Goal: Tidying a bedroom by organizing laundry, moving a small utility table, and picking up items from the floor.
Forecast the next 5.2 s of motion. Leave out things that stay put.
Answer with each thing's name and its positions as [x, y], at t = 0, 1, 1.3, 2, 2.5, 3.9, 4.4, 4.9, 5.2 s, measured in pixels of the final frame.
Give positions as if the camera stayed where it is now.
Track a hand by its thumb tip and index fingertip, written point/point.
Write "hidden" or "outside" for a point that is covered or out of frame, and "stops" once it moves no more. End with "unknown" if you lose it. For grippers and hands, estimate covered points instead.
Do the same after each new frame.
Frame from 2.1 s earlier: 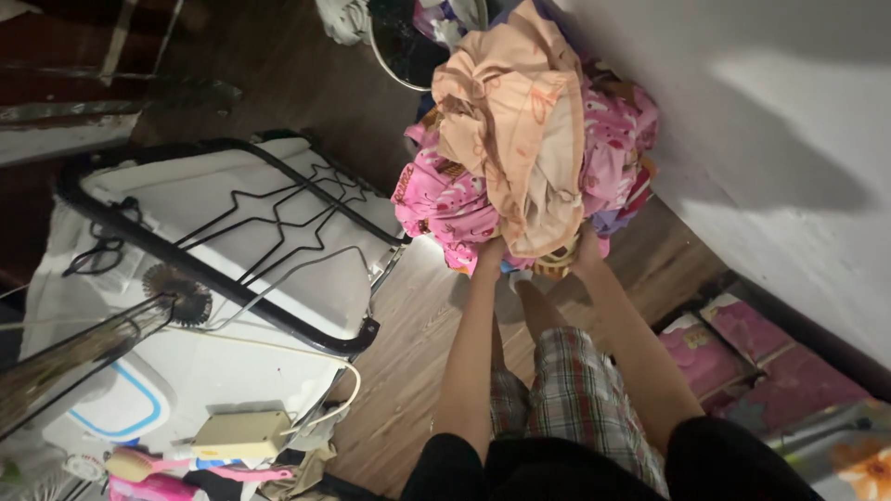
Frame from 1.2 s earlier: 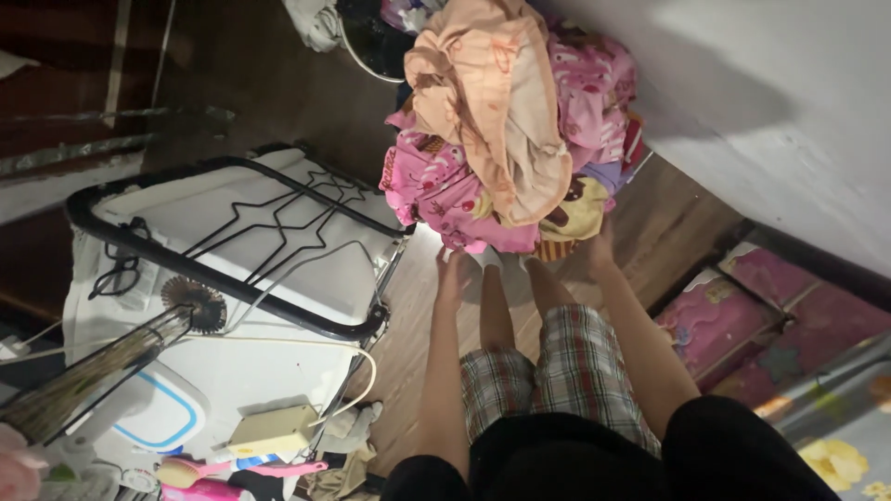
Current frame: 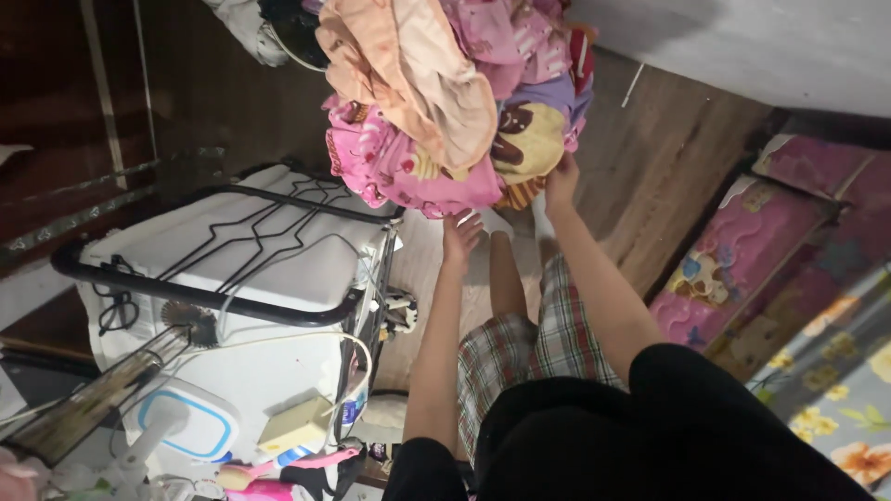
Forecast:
pile of pink and peach laundry: [457, 100] [413, 123] stops
black hair claw clip: hidden [519, 164] [519, 164] [530, 188] [571, 303] [295, 365] [289, 365] [238, 471] [238, 471]
left hand: [448, 214]/[471, 209] [575, 231]/[567, 221] [543, 194]/[526, 186] [527, 197]/[521, 181] [568, 300]/[558, 283] [306, 460]/[296, 451] [275, 458]/[264, 451] outside outside
right hand: [545, 159]/[548, 149] [631, 238]/[638, 224] [580, 197]/[584, 182] [535, 201]/[535, 187] [572, 289]/[572, 266] [318, 336]/[306, 320] [320, 331]/[302, 315] [240, 452]/[240, 438] outside

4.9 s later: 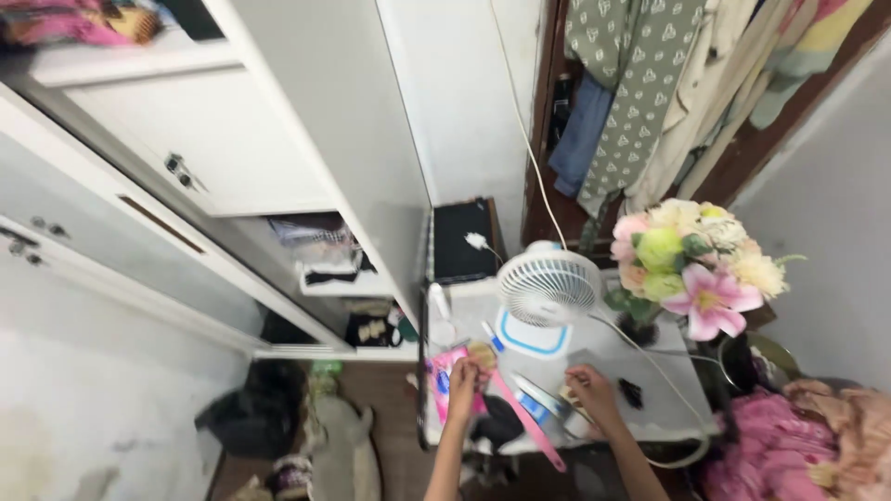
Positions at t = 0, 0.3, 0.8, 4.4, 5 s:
left hand: [474, 356]/[478, 350] [430, 315]/[436, 307] [436, 249]/[439, 233] unknown
right hand: [568, 371]/[569, 368] [491, 300]/[490, 298] [465, 212]/[460, 208] outside [445, 25]/[453, 30]

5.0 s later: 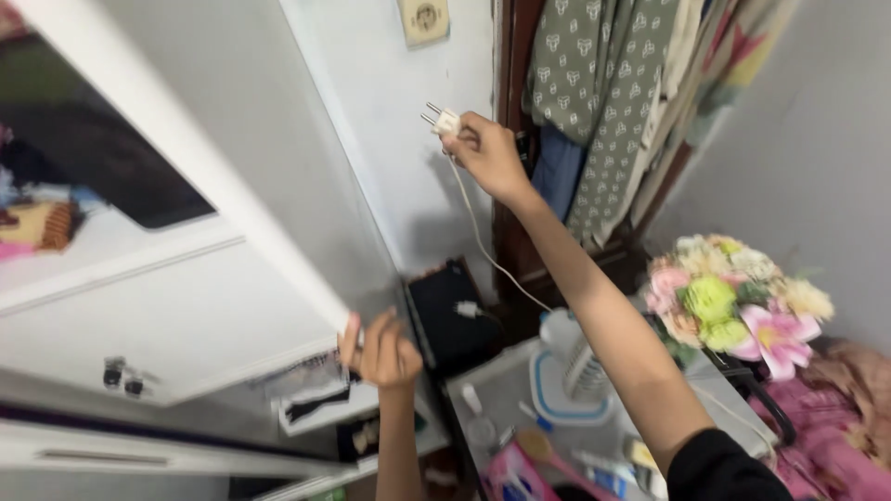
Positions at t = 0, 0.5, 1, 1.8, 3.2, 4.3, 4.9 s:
white power plug with cord: [445, 124] [536, 424] [670, 484] outside outside outside outside
small white utility table with black frame: [599, 431] [599, 431] [599, 431] [599, 431] [620, 448] [613, 461] [606, 470]
left hand: [395, 335]/[401, 323] [440, 391]/[448, 385] [460, 461]/[455, 444] [512, 430]/[521, 411] [486, 491]/[461, 463] outside outside
right hand: [445, 142]/[450, 144] [523, 432]/[523, 411] [639, 488]/[636, 469] outside outside outside [768, 452]/[784, 439]

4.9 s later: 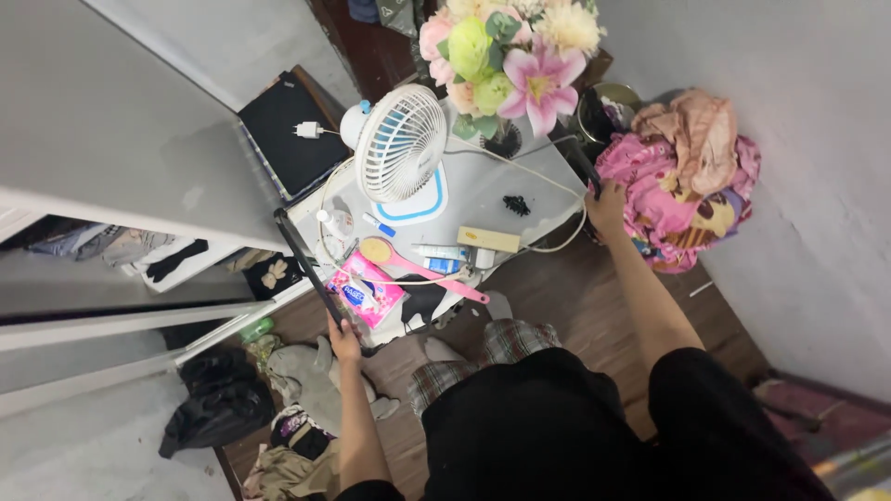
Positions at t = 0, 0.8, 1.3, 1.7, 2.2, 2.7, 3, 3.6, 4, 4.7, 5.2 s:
small white utility table with black frame: [439, 234] [459, 229] [461, 242] [463, 260] [461, 276] [469, 292] [474, 298] [501, 323] [514, 340] [537, 368] [547, 394]
left hand: [346, 311]/[325, 298] [356, 321]/[339, 307] [357, 329]/[339, 316] [351, 340]/[333, 326] [349, 357]/[330, 344] [354, 374]/[334, 360] [364, 382]/[344, 370] [391, 409]/[370, 396] [402, 430]/[381, 417] [414, 443]/[395, 427] [424, 463]/[404, 448]
right hand: [587, 190]/[602, 176] [593, 177]/[600, 171] [598, 193]/[605, 188] [601, 214]/[609, 201] [604, 235]/[611, 230] [609, 252]/[617, 245] [612, 253]/[622, 247] [629, 263]/[640, 259] [640, 279]/[649, 273] [666, 311]/[676, 304] [687, 345]/[695, 340]

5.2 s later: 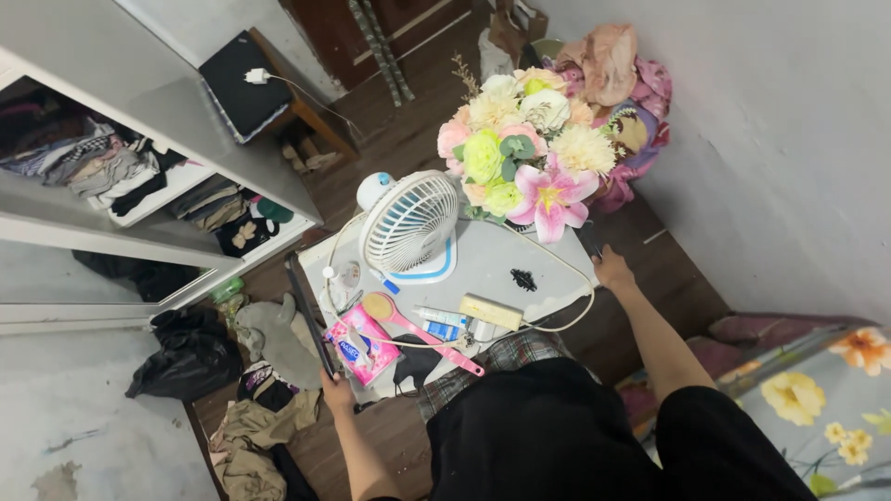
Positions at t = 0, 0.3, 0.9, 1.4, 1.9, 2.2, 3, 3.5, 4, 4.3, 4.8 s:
small white utility table with black frame: [445, 292] [449, 310] [462, 327] [475, 335] [492, 344] [506, 347] [545, 319] [566, 319] [564, 325] [560, 324] [563, 311]
left hand: [338, 369]/[322, 358] [342, 381]/[329, 376] [349, 402]/[355, 406] [364, 420]/[376, 420] [378, 422]/[387, 427] [387, 416]/[396, 424] [418, 377]/[421, 387] [445, 380]/[441, 388] [449, 379]/[453, 391] [456, 386]/[455, 397] [416, 306]/[416, 307]
right hand: [593, 258]/[603, 255] [598, 268]/[607, 261] [603, 277]/[612, 276] [618, 285]/[623, 281] [641, 304]/[645, 298] [656, 315]/[660, 310] [699, 313]/[710, 312] [723, 305]/[737, 302] [729, 307]/[752, 300] [747, 354]/[772, 356] [558, 441]/[560, 444]

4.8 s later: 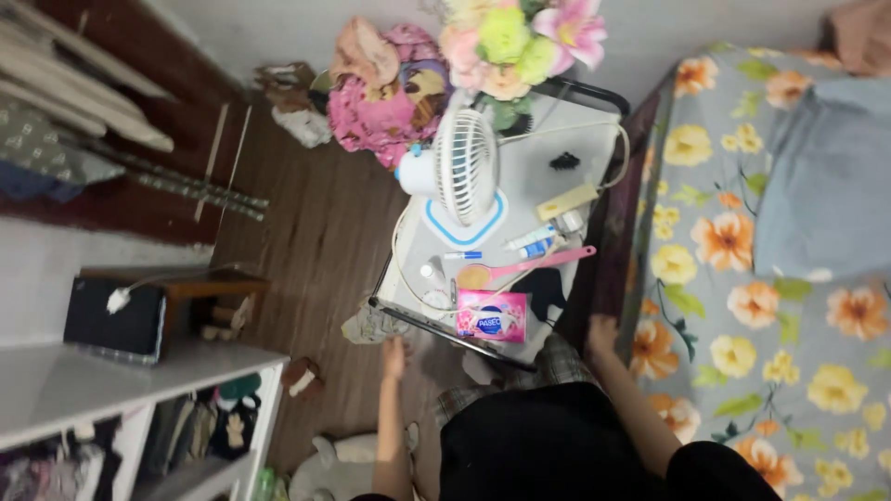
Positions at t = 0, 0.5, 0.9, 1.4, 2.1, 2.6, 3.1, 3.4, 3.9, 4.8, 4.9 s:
small white utility table with black frame: [501, 223] [496, 215] [498, 220] [488, 215] [514, 193] [535, 161] [539, 150] [541, 146] [543, 150] [579, 162] [581, 162]
left hand: [399, 325]/[402, 327] [393, 302]/[380, 304] [359, 279]/[371, 284] [389, 288]/[399, 291] [421, 276]/[413, 268] [454, 253]/[464, 257] [463, 242]/[469, 242] [466, 242]/[453, 242] [454, 246]/[432, 242] [491, 264]/[480, 258] [490, 265]/[479, 257]
right hand: [592, 314]/[596, 315] [539, 357]/[531, 365] [526, 360]/[512, 358] [528, 353]/[513, 351] [575, 326]/[561, 325] [615, 298]/[599, 296] [622, 275]/[606, 275] [622, 264]/[605, 264] [598, 284]/[589, 285] [639, 304]/[632, 302] [640, 303]/[633, 301]

